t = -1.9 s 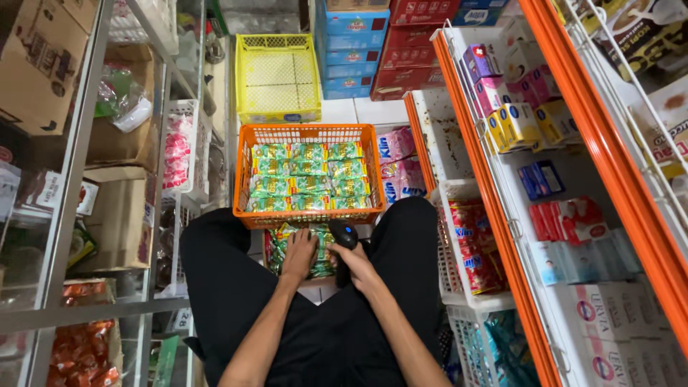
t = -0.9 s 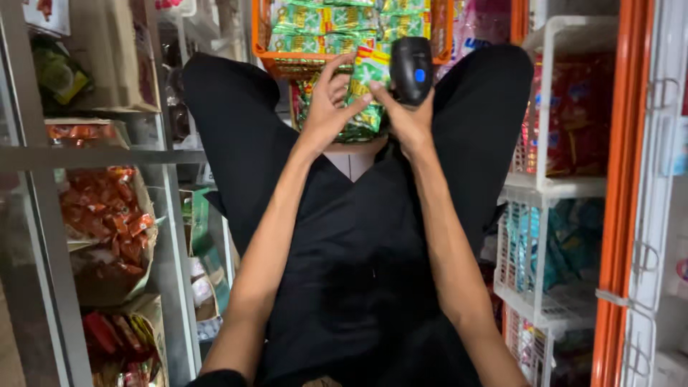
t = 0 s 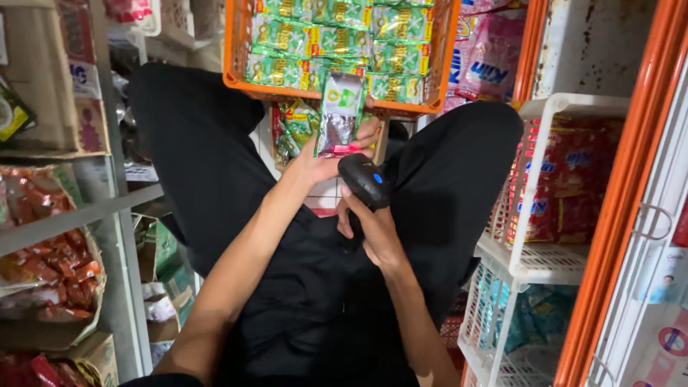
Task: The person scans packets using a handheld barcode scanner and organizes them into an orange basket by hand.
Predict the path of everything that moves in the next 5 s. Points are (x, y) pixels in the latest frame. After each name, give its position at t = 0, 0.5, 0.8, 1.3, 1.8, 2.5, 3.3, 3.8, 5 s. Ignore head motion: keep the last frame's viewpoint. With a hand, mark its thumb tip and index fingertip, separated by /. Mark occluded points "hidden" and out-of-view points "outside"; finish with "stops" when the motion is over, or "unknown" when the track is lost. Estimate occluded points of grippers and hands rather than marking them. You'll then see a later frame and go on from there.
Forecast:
black handheld barcode scanner: (364, 183) (372, 172) (370, 182) (357, 208) (409, 151) (443, 39) (451, 45) (454, 64) (405, 178)
green and yellow sachet: (341, 113) (342, 100) (339, 115) (308, 154) (339, 122) (343, 39) (341, 51) (338, 63) (338, 63)
left hand: (353, 118)/(371, 110) (342, 97)/(372, 100) (346, 111)/(368, 110) (304, 150)/(338, 144) (338, 98)/(349, 107) (349, 61)/(350, 20) (345, 71)/(353, 32) (353, 65)/(363, 42) (347, 156)/(350, 139)
right hand: (345, 192)/(342, 200) (354, 183)/(351, 185) (353, 193)/(347, 194) (339, 225)/(340, 228) (388, 158)/(389, 140) (411, 48)/(420, 47) (419, 51)/(426, 51) (430, 64)/(434, 62) (387, 179)/(384, 172)

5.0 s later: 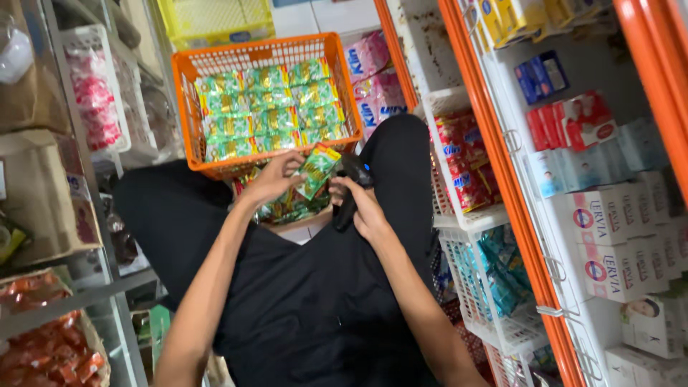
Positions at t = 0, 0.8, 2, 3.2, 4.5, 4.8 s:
black handheld barcode scanner: (354, 175) (351, 165) (306, 163) (373, 78) (353, 149) (355, 175)
green and yellow sachet: (317, 171) (314, 182) (260, 121) (288, 79) hidden hidden
left hand: (306, 178)/(305, 166) (310, 169)/(324, 176) (257, 129)/(257, 122) (312, 84)/(299, 58) (306, 201)/(297, 175) (300, 192)/(300, 183)
right hand: (340, 180)/(337, 177) (322, 180)/(336, 176) (295, 176)/(305, 174) (352, 82)/(354, 83) (347, 142)/(352, 153) (348, 173)/(353, 182)

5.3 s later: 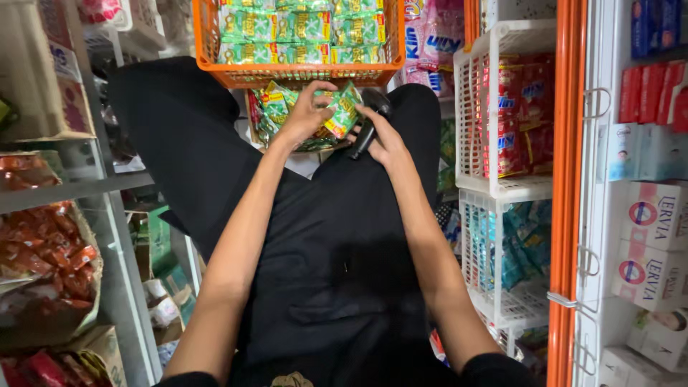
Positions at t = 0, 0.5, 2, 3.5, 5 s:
black handheld barcode scanner: (372, 112) (368, 107) (378, 130) outside outside
green and yellow sachet: (342, 111) (337, 105) (361, 108) (299, 2) (297, 4)
left hand: (334, 110)/(334, 89) (343, 109)/(339, 84) (362, 103)/(363, 93) (295, 12)/outside (315, 2)/outside
right hand: (360, 109)/(359, 110) (348, 114)/(351, 106) (376, 120)/(367, 130) (328, 9)/(331, 7) outside

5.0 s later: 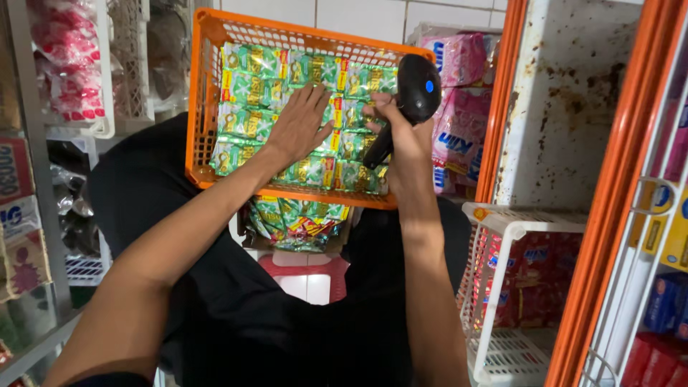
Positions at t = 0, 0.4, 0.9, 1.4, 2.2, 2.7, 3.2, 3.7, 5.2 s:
black handheld barcode scanner: (414, 95) (415, 94) (420, 93) (416, 150) (354, 298) (338, 258) (389, 256) (354, 258) (335, 116)
green and yellow sachet: hidden hidden hidden hidden (272, 208) (279, 210) (340, 233) (299, 181) (281, 87)
left hand: (333, 123)/(326, 91) (330, 120)/(327, 99) (330, 119)/(326, 95) (327, 157)/(330, 137) (270, 217)/(271, 215) (269, 221)/(287, 213) (320, 225)/(332, 216) (301, 214)/(284, 154) (274, 105)/(278, 70)
right hand: (383, 103)/(384, 91) (382, 101)/(388, 87) (384, 100)/(389, 90) (384, 150)/(394, 166) (338, 302)/(340, 305) (318, 262)/(321, 261) (347, 250)/(365, 249) (323, 261)/(355, 250) (310, 124)/(311, 112)

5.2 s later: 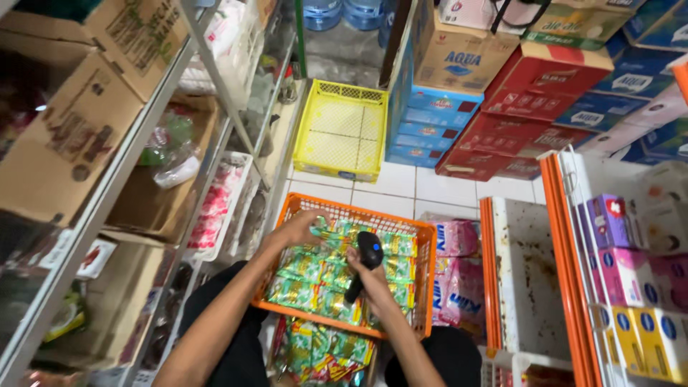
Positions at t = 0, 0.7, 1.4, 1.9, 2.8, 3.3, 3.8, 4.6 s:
black handheld barcode scanner: (368, 254) (378, 238) (377, 236) (380, 238) (396, 257) (349, 385) (365, 373) (376, 340)
green and yellow sachet: (328, 234) (315, 216) stops
green and yellow sachet: hidden hidden hidden hidden hidden (304, 323) (321, 345) (339, 343)
left hand: (324, 245)/(330, 223) (326, 235)/(325, 208) (329, 233)/(331, 208) (313, 220)/(320, 212) (323, 236)/(328, 217) (293, 360)/(302, 340) (305, 371)/(312, 350) (322, 341)/(346, 353)
right hand: (349, 258)/(351, 250) (360, 242)/(362, 238) (359, 242)/(358, 240) (362, 243)/(363, 241) (376, 260)/(376, 257) (338, 385)/outside (350, 367)/(351, 372) (359, 354)/(377, 341)

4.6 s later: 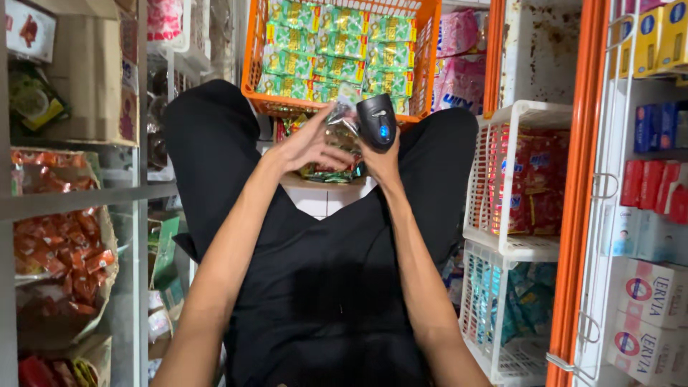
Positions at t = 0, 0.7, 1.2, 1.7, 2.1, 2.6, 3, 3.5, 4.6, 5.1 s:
black handheld barcode scanner: (376, 121) (350, 134) (381, 124) (384, 45) (375, 50) (390, 46) (396, 44) (367, 163) (358, 147) (385, 141)
green and yellow sachet: (342, 125) (310, 80) (331, 88) (333, 84) (284, 49) (293, 49) stops
green and yellow sachet: hidden hidden hidden hidden hidden hidden hidden (327, 162) (316, 140) (334, 101)
left hand: (327, 111)/(350, 126) (315, 94)/(285, 67) (334, 95)/(311, 71) (327, 70)/(335, 64) (278, 30)/outside (312, 67)/(300, 35) (320, 56)/(316, 24) (318, 171)/(322, 167) (325, 98)/(342, 99) (330, 101)/(317, 79)
right hand: (361, 135)/(378, 123) (334, 145)/(342, 138) (353, 135)/(360, 137) (360, 68)/(371, 65) (354, 56)/(356, 51) (368, 50)/(367, 50) (377, 49)/(373, 47) (356, 167)/(355, 175) (332, 156)/(344, 156) (363, 138)/(368, 139)

